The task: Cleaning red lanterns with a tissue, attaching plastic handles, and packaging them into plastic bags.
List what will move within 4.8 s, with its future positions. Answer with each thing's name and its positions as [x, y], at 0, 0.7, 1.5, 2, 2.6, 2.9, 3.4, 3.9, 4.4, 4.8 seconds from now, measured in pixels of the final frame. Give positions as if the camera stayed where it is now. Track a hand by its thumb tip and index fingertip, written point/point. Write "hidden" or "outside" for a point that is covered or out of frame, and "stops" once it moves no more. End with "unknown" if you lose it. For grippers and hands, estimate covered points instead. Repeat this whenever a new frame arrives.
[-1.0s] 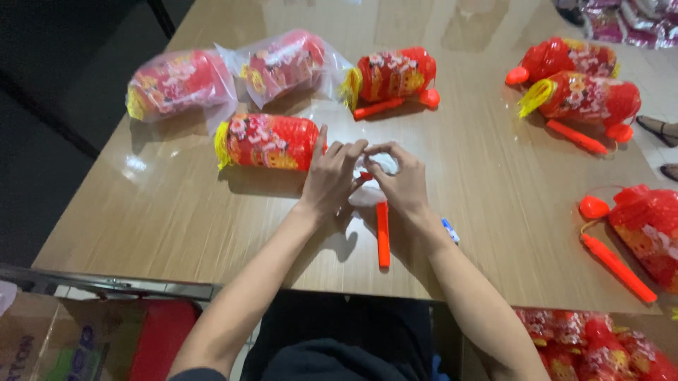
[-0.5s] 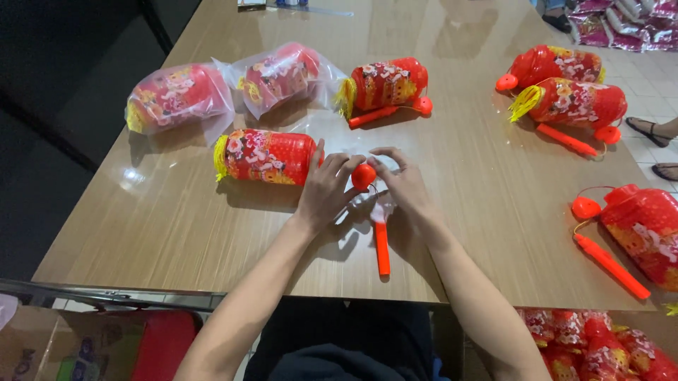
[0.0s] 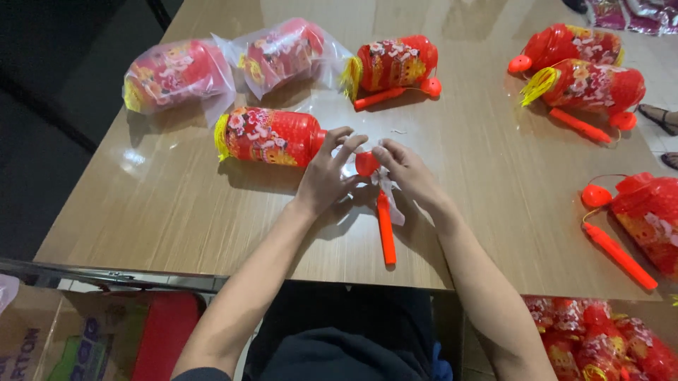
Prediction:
orange-red plastic handle stick: [386, 229] [403, 226] [408, 219] [405, 213] [414, 224] [412, 221] [377, 211] [376, 210] [392, 216] [390, 218]
round red plastic cap: [367, 163] [367, 170] [361, 161] [364, 159] [363, 184] [360, 182] [331, 203] [331, 209] [322, 195] [321, 197]
white tissue: [385, 187] [352, 165] [359, 153] [394, 158] [439, 166] [421, 181] [370, 228] [368, 225] [384, 226] [384, 226]
pair of blue and white batteries: [449, 222] [449, 222] [449, 222] [449, 222] [449, 222] [449, 222] [449, 222] [449, 222] [490, 205] [469, 211]
left hand: [369, 178]/[366, 141] [364, 170]/[356, 134] [359, 168]/[352, 136] [356, 167]/[357, 147] [376, 214]/[378, 188] [378, 212]/[375, 205] [350, 209]/[350, 205] [353, 216]/[357, 202] [350, 219]/[360, 210] [349, 219]/[358, 211]
right hand: [372, 151]/[368, 151] [358, 178]/[351, 161] [371, 155]/[366, 145] [400, 131]/[399, 129] [460, 151]/[464, 139] [435, 180]/[450, 164] [373, 221]/[372, 201] [375, 224]/[372, 200] [473, 207]/[486, 193] [454, 213]/[468, 199]

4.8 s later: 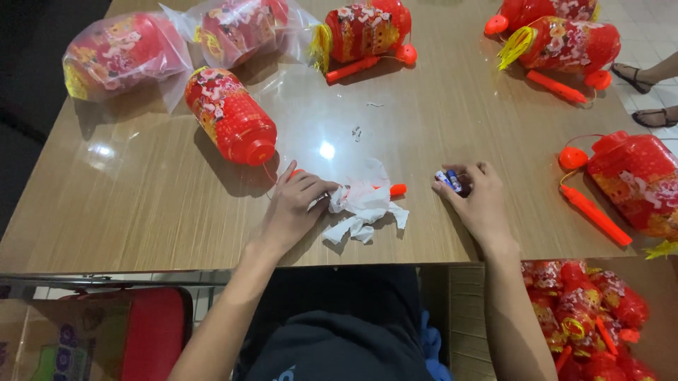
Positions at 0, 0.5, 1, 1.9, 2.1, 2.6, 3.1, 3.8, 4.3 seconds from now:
orange-red plastic handle stick: [371, 193] [372, 191] [371, 189] [354, 191] [351, 183] [342, 181] [336, 171] [349, 175] [354, 185]
round red plastic cap: [297, 176] [296, 175] [296, 174] [295, 198] [288, 194] [282, 193] [276, 192] [301, 194] hidden
white tissue: [364, 203] [364, 203] [364, 203] [361, 212] [378, 207] [383, 213] [401, 153] [389, 141] [389, 141]
left hand: [328, 197]/[336, 188] [329, 197]/[336, 187] [330, 200]/[339, 180] [325, 190]/[327, 185] [317, 182]/[319, 179] [314, 186]/[313, 170] [303, 179]/[302, 162] [329, 185]/[327, 167] [334, 193]/[327, 193]
right hand: [435, 182]/[449, 168] [435, 178]/[452, 162] [427, 172]/[448, 157] [364, 202]/[356, 184] [380, 198]/[370, 180] [385, 196]/[378, 179] [408, 112]/[405, 103] [351, 179]/[346, 168] [354, 188]/[346, 175]

